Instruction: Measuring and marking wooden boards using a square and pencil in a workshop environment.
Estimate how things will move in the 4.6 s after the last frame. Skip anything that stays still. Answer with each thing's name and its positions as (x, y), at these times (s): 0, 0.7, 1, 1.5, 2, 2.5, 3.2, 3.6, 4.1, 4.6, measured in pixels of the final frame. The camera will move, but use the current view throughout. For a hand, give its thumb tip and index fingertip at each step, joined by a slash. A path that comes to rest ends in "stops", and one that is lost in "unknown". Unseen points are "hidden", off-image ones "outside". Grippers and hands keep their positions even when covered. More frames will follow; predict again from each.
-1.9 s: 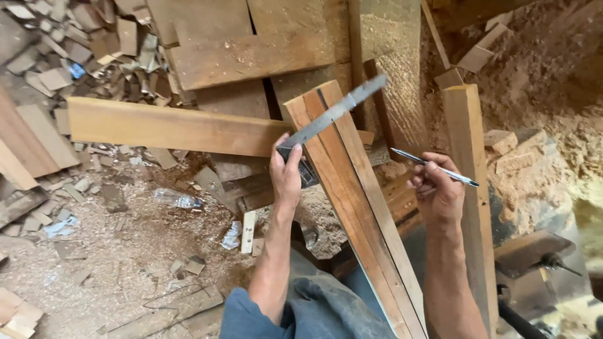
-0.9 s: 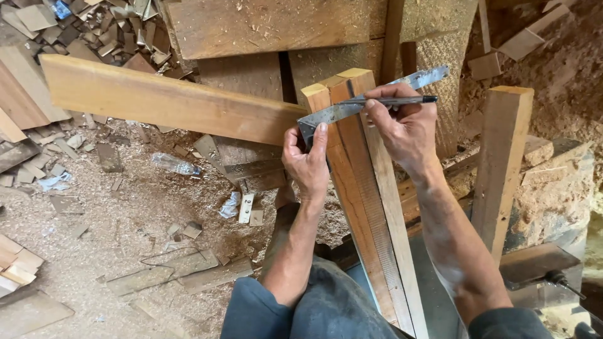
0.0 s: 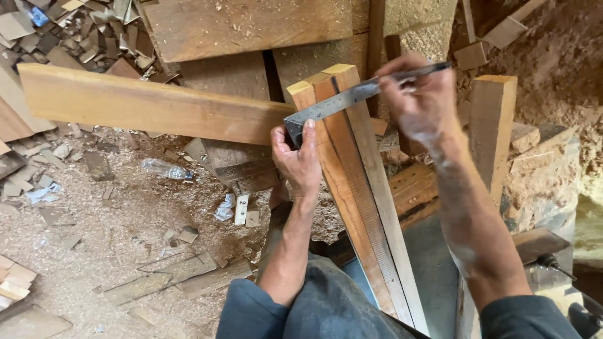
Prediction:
metal try square: (341, 101) (350, 140) (351, 139) (354, 139) (354, 136) (351, 139) (350, 139) (353, 138) (358, 133) (459, 263)
ballpoint pen: (407, 75) (430, 122) (423, 126) (415, 136) (406, 140) (387, 134) (403, 126) (411, 125) (532, 137) (478, 317)
left hand: (309, 124)/(296, 129) (323, 161)/(317, 161) (323, 157)/(317, 159) (322, 158)/(317, 159) (321, 155)/(317, 156) (325, 157)/(318, 159) (326, 156)/(319, 162) (323, 154)/(318, 159) (323, 157)/(314, 161) (445, 265)/(435, 253)
right hand: (390, 74)/(384, 76) (409, 117)/(407, 115) (400, 124)/(402, 119) (391, 135)/(389, 130) (377, 141)/(375, 136) (363, 135)/(361, 132) (380, 129)/(379, 128) (381, 126)/(379, 126) (506, 123)/(500, 127) (472, 303)/(468, 297)

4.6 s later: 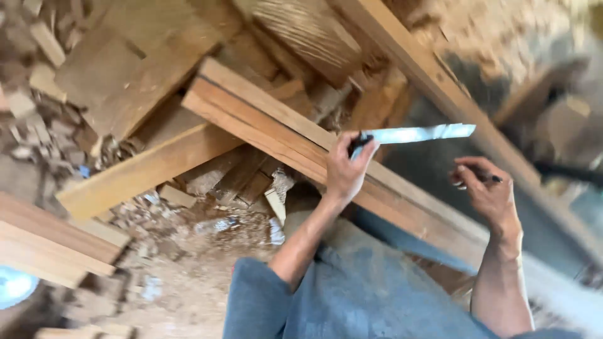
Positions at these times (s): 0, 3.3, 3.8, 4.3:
metal try square: (400, 136) (482, 176) stops
ballpoint pen: (479, 176) (509, 226) stops
bundle of three long wooden boards: (410, 207) (410, 207) (430, 232) (418, 245)
left hand: (375, 144)/(367, 141) (393, 301)/(392, 305) (366, 216)/(371, 217) (398, 184)/(358, 207)
right hand: (459, 166)/(455, 163) (517, 336)/(506, 335) outside outside/(598, 324)

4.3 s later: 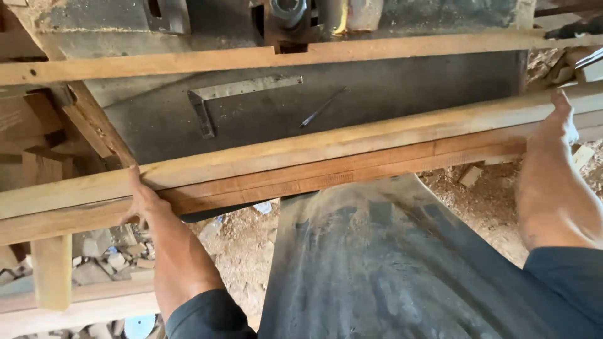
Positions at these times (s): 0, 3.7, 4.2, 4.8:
bundle of three long wooden boards: (325, 158) (270, 177) (271, 189) (291, 178)
left hand: (149, 173)/(131, 219) (134, 224)/(123, 231) (132, 230)/(121, 232) (128, 228)/(123, 215)

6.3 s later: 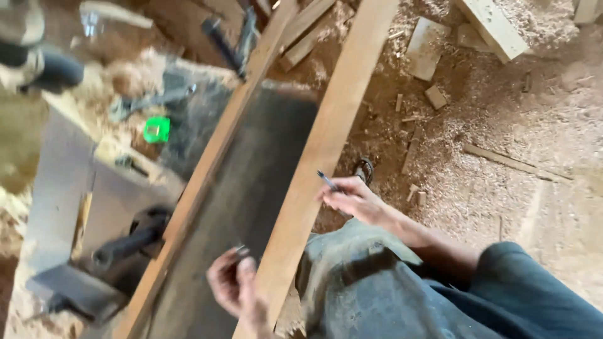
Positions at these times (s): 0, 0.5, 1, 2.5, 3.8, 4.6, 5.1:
metal try square: (241, 252) (446, 43) outside outside outside outside outside
ballpoint pen: (330, 184) (494, 82) outside outside outside outside outside
left hand: (251, 260)/(235, 261) (481, 89)/(481, 72) outside outside outside outside outside
right hand: (327, 201)/(318, 203) (480, 85)/(473, 84) outside outside outside outside outside

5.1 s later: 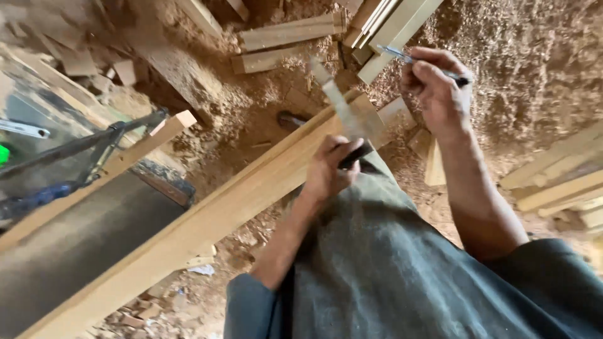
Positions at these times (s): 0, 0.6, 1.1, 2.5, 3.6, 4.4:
metal try square: (341, 108) (298, 94) (310, 102) (305, 96) (330, 86) (332, 77)
ballpoint pen: (422, 65) (349, 56) (338, 60) (319, 78) (347, 35) (353, 61)
left hand: (353, 163)/(358, 141) (314, 127)/(315, 103) (317, 133)/(319, 108) (310, 125)/(313, 101) (338, 115)/(339, 91) (341, 106)/(341, 82)
right hand: (417, 67)/(412, 59) (331, 73)/(331, 73) (327, 81)/(328, 77) (314, 90)/(313, 89) (339, 52)/(339, 54) (345, 73)/(343, 71)

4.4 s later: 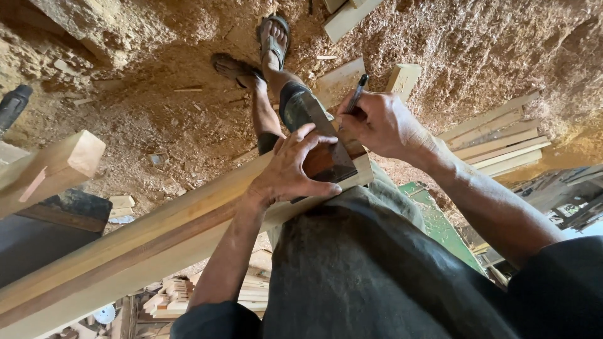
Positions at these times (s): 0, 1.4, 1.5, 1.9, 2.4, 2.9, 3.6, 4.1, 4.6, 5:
metal try square: (329, 137) (330, 147) (329, 148) outside (248, 306) (209, 297) outside outside outside outside
ballpoint pen: (353, 102) (411, 131) (465, 87) (352, 335) outside outside outside outside outside outside
left hand: (341, 194)/(338, 140) (333, 192)/(333, 147) (329, 184)/(329, 154) outside (266, 305)/(265, 304) (220, 295)/(223, 294) outside outside outside outside
right hand: (340, 116)/(337, 109) (390, 159)/(392, 166) (421, 116)/(417, 118) outside/(333, 324) (253, 338)/(255, 335) outside outside outside outside outside

